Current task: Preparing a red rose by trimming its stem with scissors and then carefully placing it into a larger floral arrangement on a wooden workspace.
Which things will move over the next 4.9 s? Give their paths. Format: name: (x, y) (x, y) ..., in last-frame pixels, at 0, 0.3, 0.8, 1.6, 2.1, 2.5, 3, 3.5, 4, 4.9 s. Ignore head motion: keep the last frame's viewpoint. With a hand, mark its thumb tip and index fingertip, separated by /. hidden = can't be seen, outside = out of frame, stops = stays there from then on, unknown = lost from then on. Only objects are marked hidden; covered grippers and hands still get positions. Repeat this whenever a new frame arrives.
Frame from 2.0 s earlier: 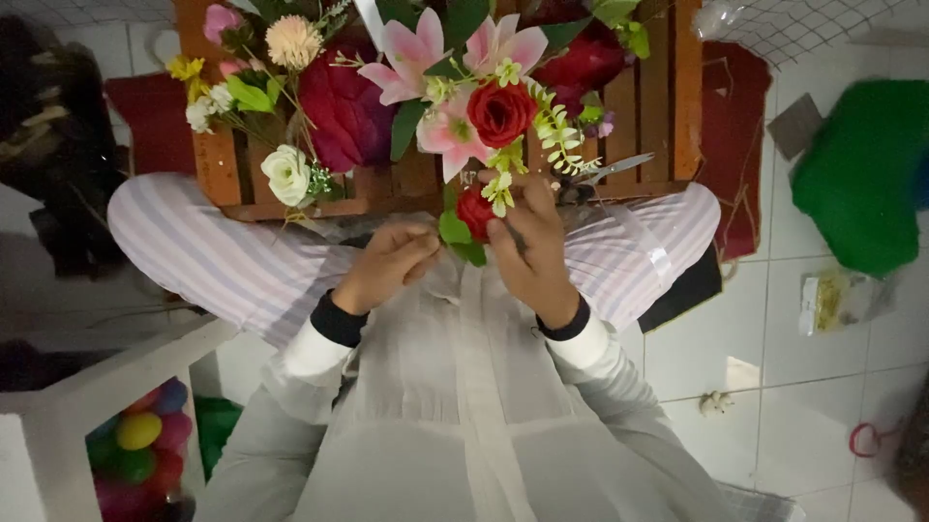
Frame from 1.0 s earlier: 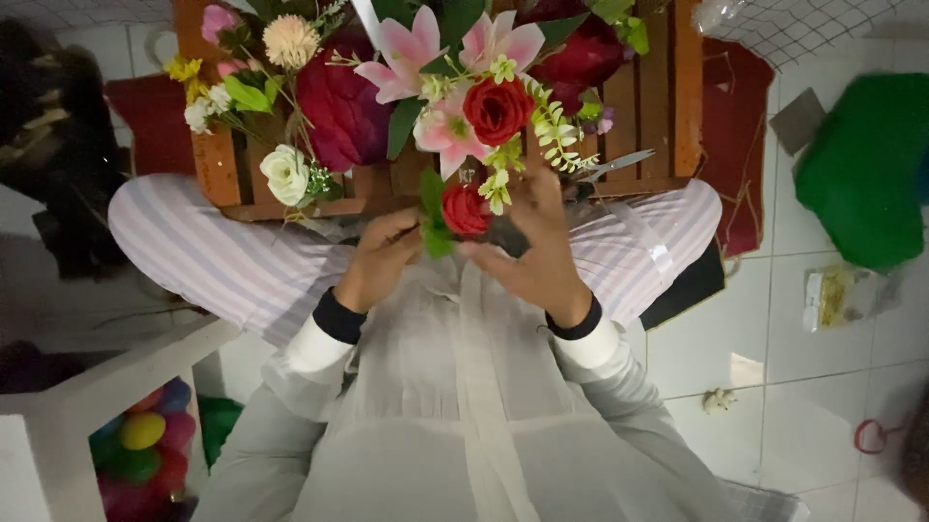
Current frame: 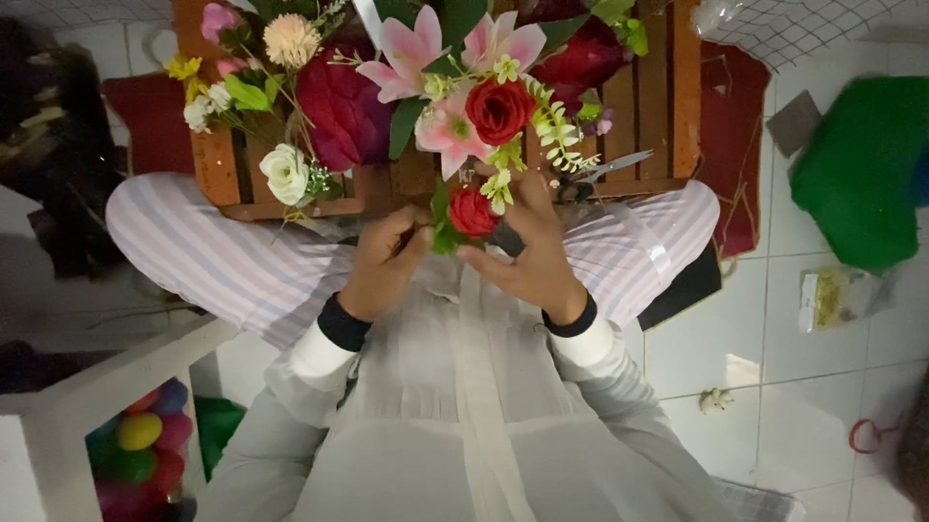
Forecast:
left hand: (425, 222)/(432, 240) (430, 227)/(431, 249) (431, 231)/(436, 245) (436, 231)/(440, 229) (433, 232)/(439, 228) (435, 229)/(431, 241) (434, 231)/(447, 226) (417, 215)/(427, 231) (416, 220)/(433, 219) (419, 222)/(425, 229)
right hand: (458, 247)/(467, 202) (460, 240)/(465, 212) (510, 214)/(476, 218) (487, 223)/(476, 197) (512, 213)/(479, 199) (486, 218)/(468, 205) (455, 241)/(474, 221) (473, 220)/(476, 232) (486, 228)/(482, 215) (508, 222)/(479, 194)

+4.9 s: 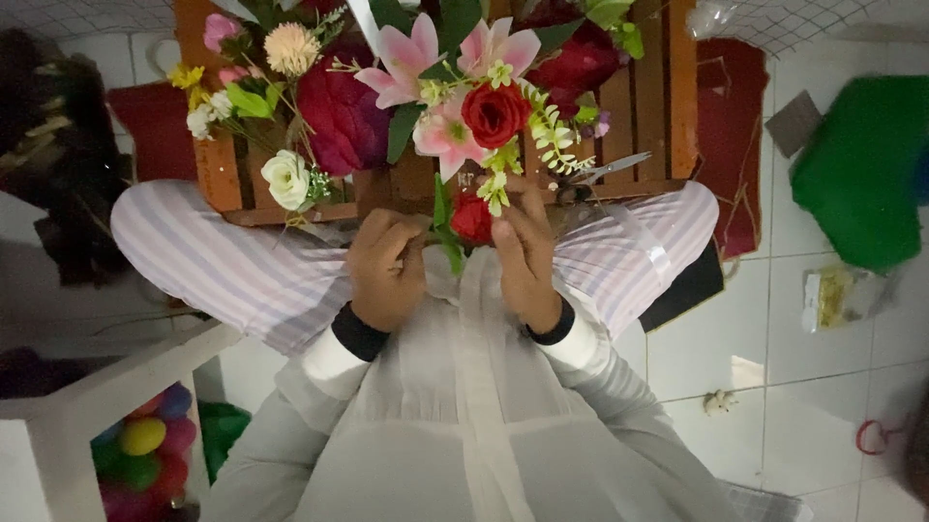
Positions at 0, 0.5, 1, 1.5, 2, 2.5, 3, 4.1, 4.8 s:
single red rose with green leaves: (466, 220) (475, 217) (470, 222) (475, 248) (472, 253) (477, 260) (475, 259) (467, 246) (469, 259)
right hand: (508, 224)/(479, 197) (461, 228)/(460, 204) (494, 220)/(471, 215) (471, 251)/(473, 212) (489, 240)/(493, 234) (480, 249)/(485, 239) (482, 244)/(480, 242) (493, 237)/(490, 228) (495, 242)/(464, 259)

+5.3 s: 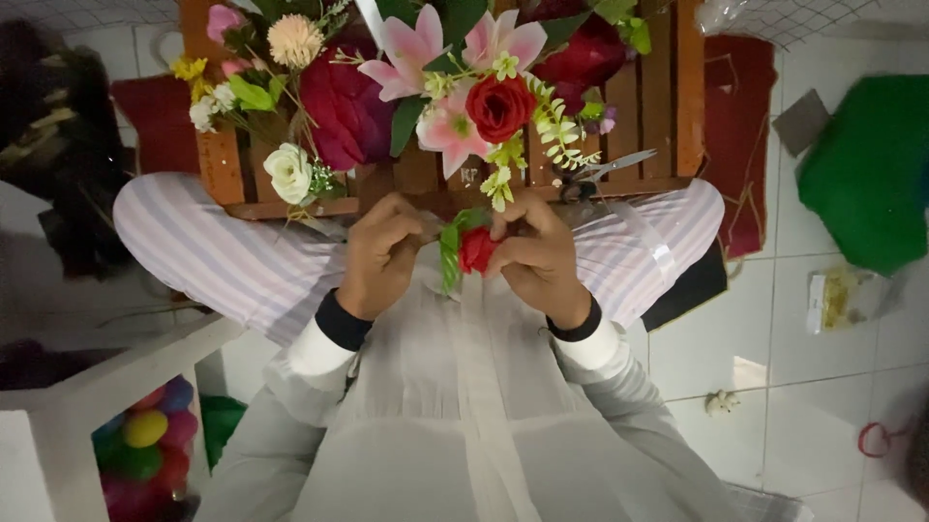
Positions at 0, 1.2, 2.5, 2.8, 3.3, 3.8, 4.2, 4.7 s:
single red rose with green leaves: (472, 249) (457, 221) (464, 222) (467, 235) (455, 244) (445, 244) (445, 222) (448, 223)
left hand: (416, 217)/(424, 235) (411, 206)/(416, 218) (409, 215)/(423, 223) (404, 215)/(413, 201) (425, 231)/(417, 234) (407, 237)/(410, 230) (417, 225)/(430, 222) (420, 222)/(427, 233)
right hand: (494, 244)/(484, 278) (454, 253)/(480, 229) (531, 226)/(520, 231) (466, 256)/(489, 243) (458, 269)/(473, 248) (478, 276)/(475, 264) (458, 240)/(456, 231) (458, 246)/(465, 240)

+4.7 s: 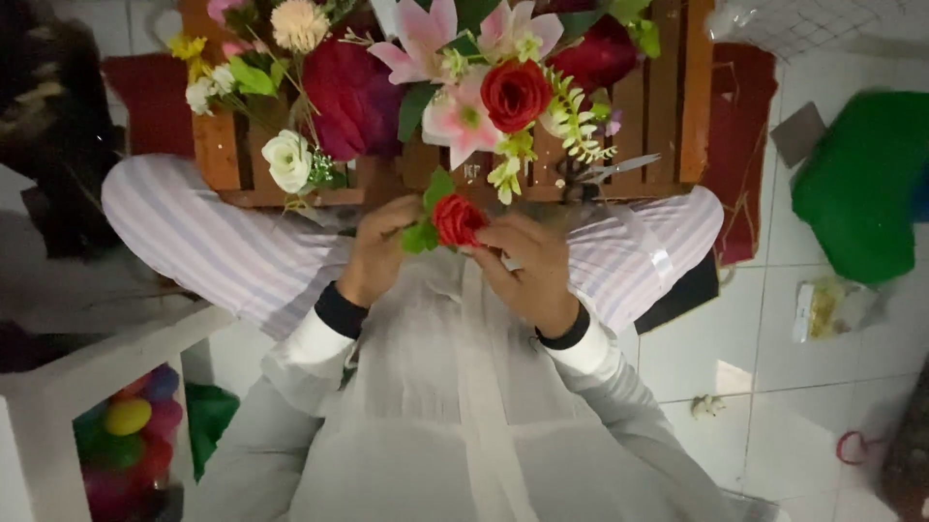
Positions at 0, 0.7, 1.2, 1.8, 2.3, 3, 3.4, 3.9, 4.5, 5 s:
single red rose with green leaves: (454, 220) (436, 222) (454, 232) (462, 242) (465, 234) (452, 233) (451, 239) (455, 248) (450, 251) (446, 247)
left hand: (425, 219)/(431, 230) (423, 226)/(431, 211) (423, 230)/(439, 236) (437, 260)/(438, 234) (431, 242)/(447, 234) (426, 238)/(444, 232) (430, 227)/(413, 262) (425, 239)/(441, 252) (398, 242)/(416, 227) (396, 213)/(404, 204)
right hand: (466, 244)/(473, 238) (452, 256)/(446, 228) (449, 246)/(463, 247) (472, 264)/(485, 260) (464, 254)/(477, 249) (471, 265)/(482, 255) (448, 261)/(460, 263) (431, 259)/(463, 254) (431, 281)/(465, 256) (446, 269)/(461, 271)

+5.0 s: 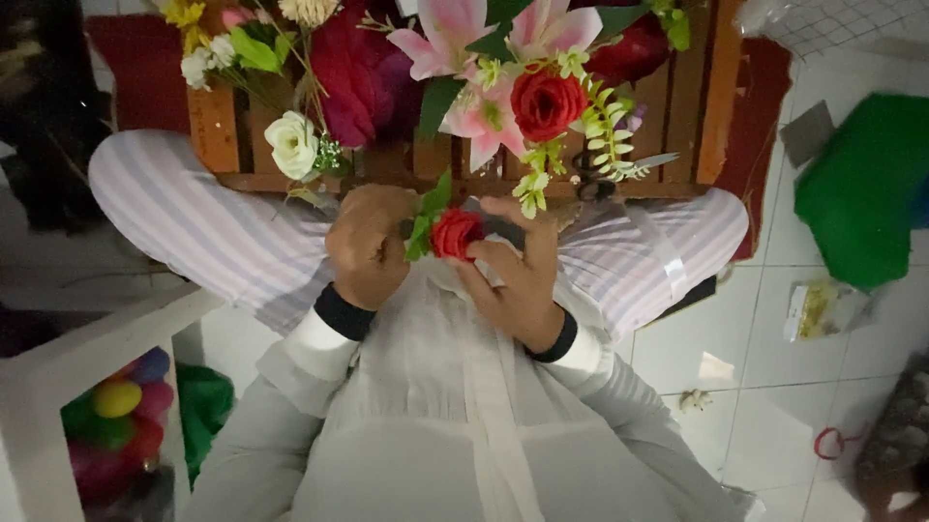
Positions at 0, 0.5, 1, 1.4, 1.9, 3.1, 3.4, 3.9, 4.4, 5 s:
single red rose with green leaves: (453, 233) (436, 217) (446, 220) (438, 236) (452, 245) (280, 109) (305, 56) (363, 28) (420, 77) (356, 122)
pink lily and red rose arrangement: (511, 84) (511, 84) (511, 84) (511, 84) (511, 84) (511, 84) (510, 66) (518, 57) (511, 67) (515, 58)
left hand: (401, 195)/(410, 186) (392, 195)/(395, 165) (392, 212)/(410, 190) (395, 190)/(416, 189) (409, 192)/(429, 193) (359, 130)/(356, 107) (371, 84)/(369, 69) (403, 75)/(413, 66) (422, 95)/(439, 89) (429, 143)/(396, 102)
right hand: (451, 256)/(468, 259) (438, 256)/(457, 224) (470, 251)/(462, 251) (470, 253)/(469, 208) (460, 240)/(455, 197) (542, 175)/(538, 171) (546, 145)/(544, 137) (503, 119)/(522, 73) (490, 137)/(506, 102) (489, 151)/(505, 123)

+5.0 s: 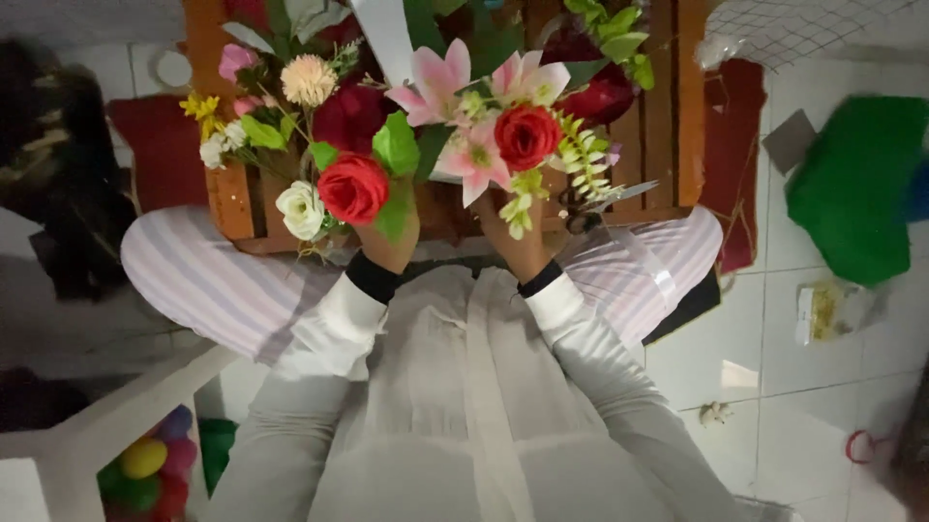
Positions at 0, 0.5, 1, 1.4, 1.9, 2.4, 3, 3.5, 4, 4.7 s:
single red rose with green leaves: (356, 188) (396, 208) (392, 181) (404, 167) (412, 147) (410, 159) (410, 158) (430, 179) (441, 186) (441, 201)
pink lily and red rose arrangement: (492, 122) (494, 133) (496, 132) (489, 131) (478, 124) (482, 124) (475, 129) (483, 118) (504, 130) (501, 145)
left hand: (423, 199)/(390, 168) (431, 192)/(408, 168) (440, 182)/(429, 165) (433, 172)/(430, 156) (434, 172)/(436, 152) (441, 161)/(431, 145) (438, 170)/(432, 146) (442, 180)/(418, 148) (454, 185)/(433, 154) (456, 184)/(438, 154)
right hand: (480, 198)/(492, 172) (479, 199)/(492, 169) (500, 179)/(512, 140) (482, 192)/(501, 152) (507, 175)/(511, 148) (496, 192)/(502, 153) (487, 198)/(492, 159) (514, 185)/(519, 144) (519, 187)/(517, 166) (580, 208)/(588, 190)

